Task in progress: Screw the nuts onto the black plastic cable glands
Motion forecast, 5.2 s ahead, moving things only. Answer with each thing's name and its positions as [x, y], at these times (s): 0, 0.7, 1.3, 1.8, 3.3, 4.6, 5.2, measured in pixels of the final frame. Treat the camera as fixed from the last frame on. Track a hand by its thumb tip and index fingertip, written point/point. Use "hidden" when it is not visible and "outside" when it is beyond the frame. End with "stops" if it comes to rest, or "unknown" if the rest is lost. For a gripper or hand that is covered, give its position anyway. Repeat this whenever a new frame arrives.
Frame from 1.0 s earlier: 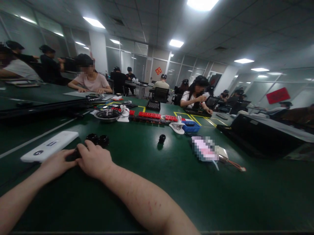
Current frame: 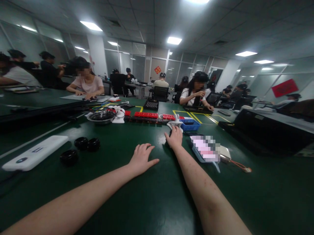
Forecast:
black plastic cable gland body: hidden hidden [160, 137] [148, 152] [151, 159] [154, 160] [152, 161]
black plastic gland nut: [164, 137] [168, 134] [167, 135] [150, 172] [160, 152] [159, 159] [156, 160]
left hand: [158, 159]/[155, 147] [164, 131]/[165, 125] [156, 139]/[161, 134] [150, 151]/[156, 148] [153, 168]/[157, 160] [157, 169]/[157, 163] [154, 172]/[156, 161]
right hand: [166, 133]/[171, 127] [167, 133]/[168, 133] [166, 139]/[165, 131] [154, 167]/[161, 147] [160, 156]/[159, 148] [154, 163]/[157, 151] [154, 166]/[155, 150]

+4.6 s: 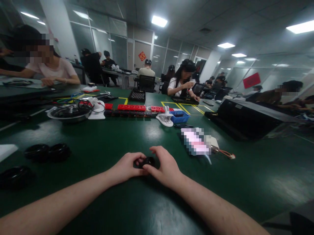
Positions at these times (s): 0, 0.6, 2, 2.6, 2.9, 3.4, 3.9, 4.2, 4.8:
right hand: [144, 166]/[147, 151] [145, 170]/[144, 151] [144, 167]/[149, 149] [144, 170]/[147, 153] [145, 172]/[148, 149] [143, 174]/[146, 150] [143, 173]/[145, 152] [142, 174]/[143, 151] [145, 168]/[147, 150]

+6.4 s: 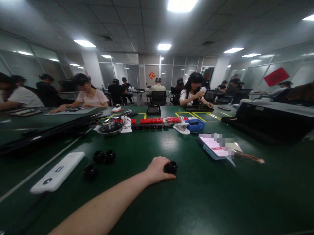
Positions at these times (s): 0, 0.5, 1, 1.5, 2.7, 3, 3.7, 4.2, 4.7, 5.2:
black plastic cable gland body: [169, 168] [170, 169] [169, 169] [165, 163] stops
black plastic gland nut: [173, 167] [174, 167] [173, 168] [168, 160] stops
left hand: [176, 180]/[171, 168] [176, 180]/[171, 168] [176, 180]/[170, 169] [167, 170]/[164, 163] stops

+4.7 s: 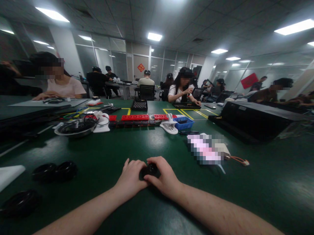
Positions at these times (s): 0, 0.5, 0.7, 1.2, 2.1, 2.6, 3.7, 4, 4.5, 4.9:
right hand: [147, 177]/[146, 163] [149, 178]/[150, 154] [151, 175]/[149, 157] [150, 177]/[149, 156] [147, 176]/[151, 155] [148, 175]/[152, 155] [151, 175]/[149, 160] [149, 175]/[151, 156] [149, 175]/[150, 155] [152, 177]/[148, 157]

